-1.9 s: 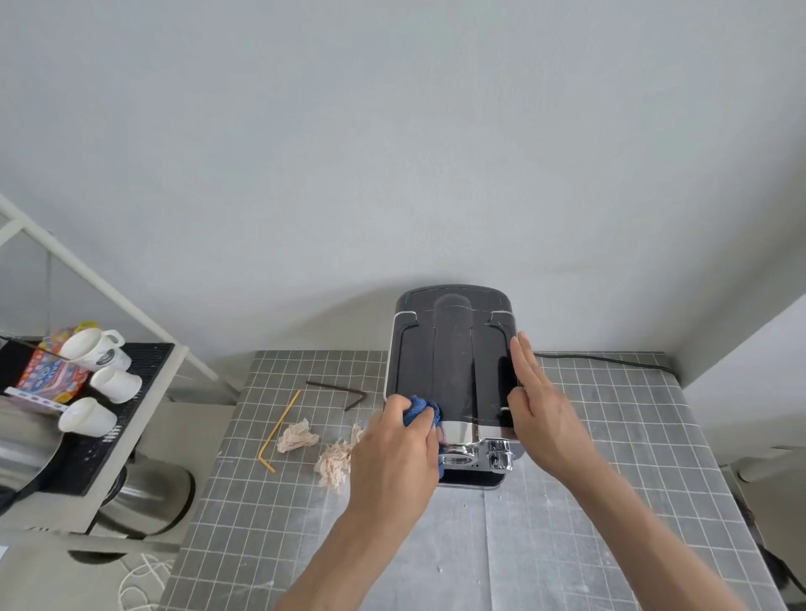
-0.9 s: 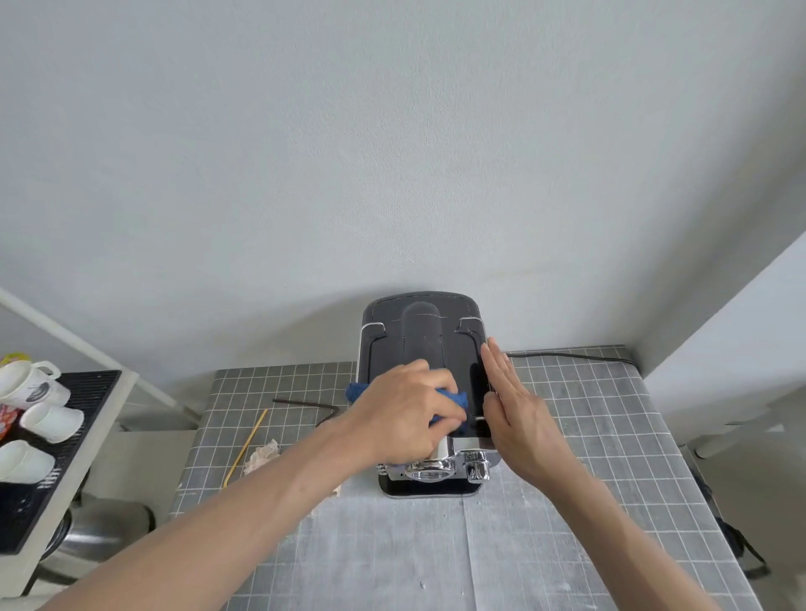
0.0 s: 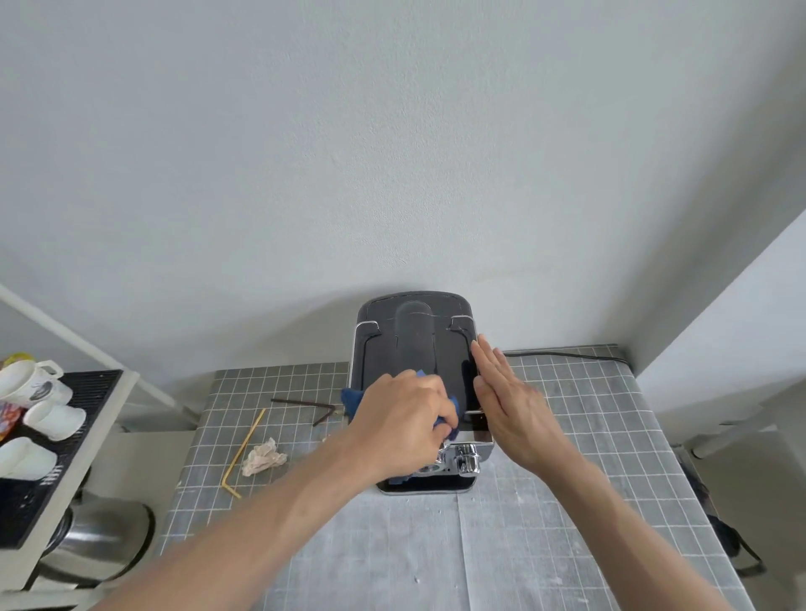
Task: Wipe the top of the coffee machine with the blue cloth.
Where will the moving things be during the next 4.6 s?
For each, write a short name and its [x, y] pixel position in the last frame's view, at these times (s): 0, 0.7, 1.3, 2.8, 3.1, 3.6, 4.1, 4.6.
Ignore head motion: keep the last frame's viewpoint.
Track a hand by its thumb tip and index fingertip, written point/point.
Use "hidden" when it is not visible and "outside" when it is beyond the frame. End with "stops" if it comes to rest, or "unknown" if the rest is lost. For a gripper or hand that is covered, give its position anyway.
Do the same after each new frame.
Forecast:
blue cloth: [401, 401] [409, 348] [405, 333] [434, 320] [432, 324] [369, 320] [391, 317] [392, 325]
left hand: [452, 416]/[456, 421] [422, 327]/[429, 322] [412, 299]/[425, 302] [459, 289]/[466, 291] [461, 306]/[468, 302] [384, 288]/[395, 290] [412, 293]/[421, 294] [420, 297]/[430, 303]

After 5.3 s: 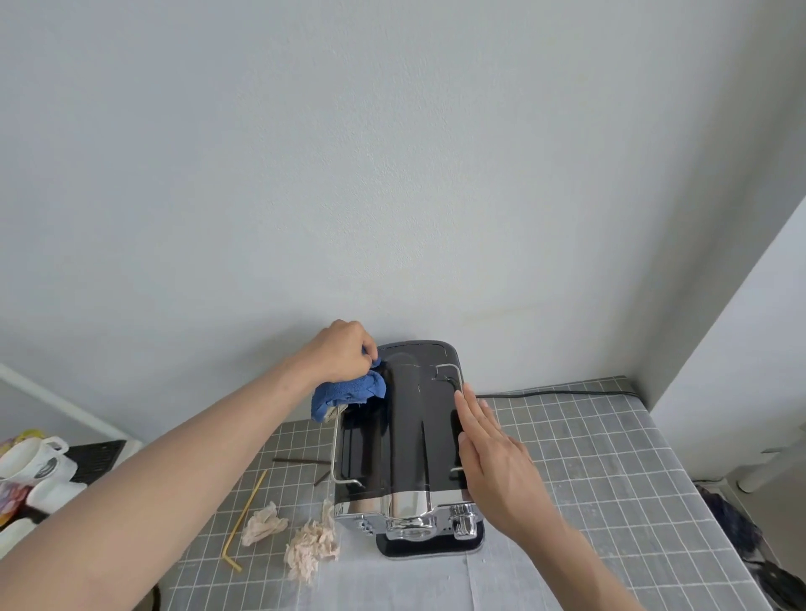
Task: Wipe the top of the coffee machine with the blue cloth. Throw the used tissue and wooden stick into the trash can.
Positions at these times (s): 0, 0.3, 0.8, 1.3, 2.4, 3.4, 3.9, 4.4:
blue cloth: [349, 391] [360, 387] [360, 390] [388, 372] [324, 461] [303, 576] [351, 513] outside
left hand: [361, 356]/[376, 361] [382, 356]/[391, 357] [367, 355]/[379, 360] [411, 340]/[423, 340] [311, 420]/[336, 403] [328, 517]/[327, 476] [345, 489]/[343, 431] [349, 593]/[347, 580]
right hand: [467, 435]/[457, 390] [468, 435]/[457, 391] [468, 435]/[456, 390] [466, 434]/[453, 390] [466, 437]/[455, 394] [456, 436]/[452, 408] [351, 527]/[375, 521] outside

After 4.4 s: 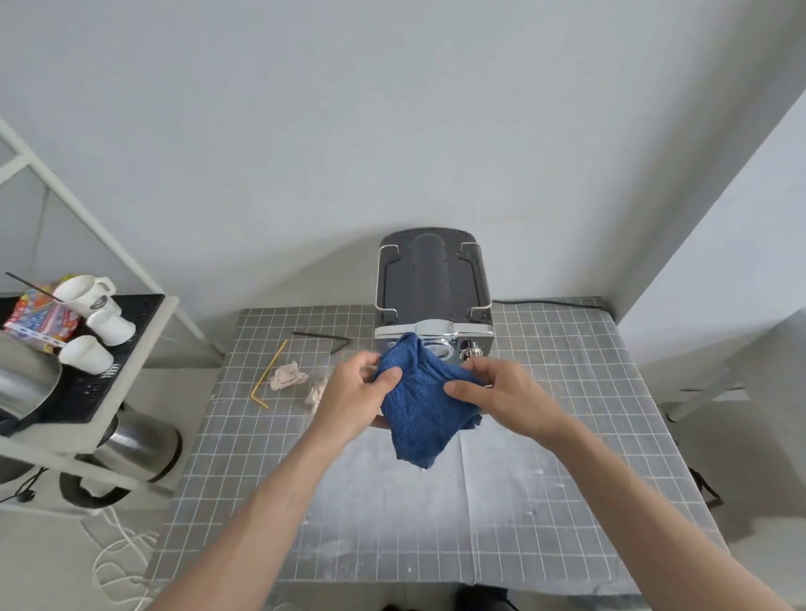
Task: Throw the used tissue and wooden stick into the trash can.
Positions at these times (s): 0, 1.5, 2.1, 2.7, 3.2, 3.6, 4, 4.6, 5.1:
blue cloth: [423, 401] [439, 486] stops
small crumpled tissue: [287, 375] [287, 375] [297, 373] [293, 394] [391, 475] [602, 602] outside outside outside
large crumpled tissue: [316, 394] [316, 394] [319, 393] [336, 403] [479, 496] outside outside outside outside
left hand: [395, 371]/[392, 366] [301, 422]/[295, 405] [285, 399]/[302, 365] [278, 401]/[289, 402] [380, 494]/[388, 478] outside outside outside outside
right hand: [450, 386]/[454, 388] [373, 430]/[372, 418] [318, 406]/[319, 384] [350, 410]/[341, 408] [500, 517]/[493, 499] outside outside outside outside

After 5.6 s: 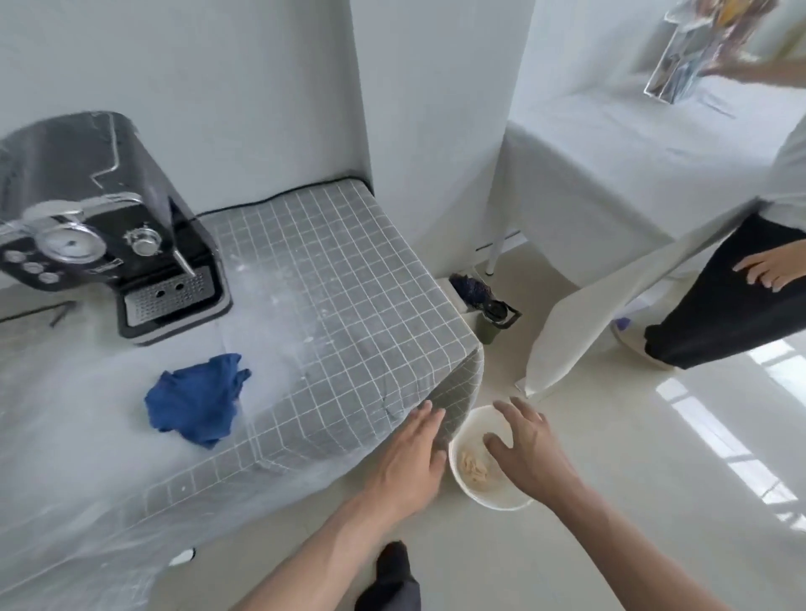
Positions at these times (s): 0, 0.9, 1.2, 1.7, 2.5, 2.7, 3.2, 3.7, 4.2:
yellow bent stick: outside outside outside outside outside [3, 388] [186, 395] [455, 408] [473, 459]
dark brown bent stick: [38, 310] [38, 310] [38, 310] [37, 315] [67, 342] [84, 351] [258, 357] [528, 427] [534, 485]
left hand: [442, 443]/[439, 397] outside outside outside outside outside [139, 443]/[130, 451] [455, 447]/[456, 456] [474, 457]/[482, 460]
right hand: [489, 439]/[497, 405] [83, 379]/[93, 344] outside/[11, 345] [25, 318]/[40, 311] [44, 335]/[48, 335] [62, 344]/[65, 344] [252, 375]/[251, 375] [571, 464]/[565, 462] [567, 480]/[560, 488]

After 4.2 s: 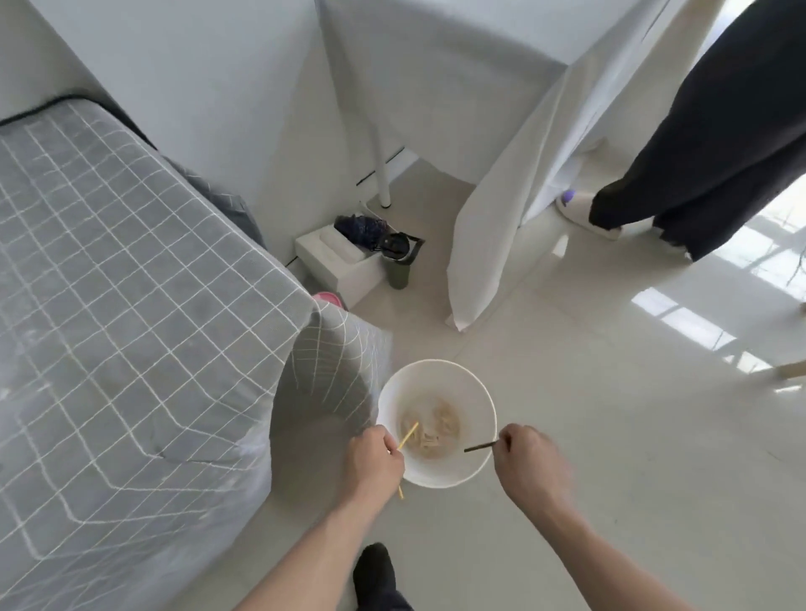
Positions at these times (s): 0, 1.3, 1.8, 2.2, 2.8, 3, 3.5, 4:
blue cloth: outside outside outside outside outside outside outside [187, 333]
yellow bent stick: [405, 440] [429, 433] stops
dark brown bent stick: [484, 445] [431, 439] stops
left hand: [386, 455]/[396, 456] [257, 462]/[241, 392] outside outside outside outside outside [99, 362]/[60, 316]
right hand: [512, 441]/[505, 454] [392, 426]/[402, 382] outside outside outside outside outside [204, 285]/[193, 276]

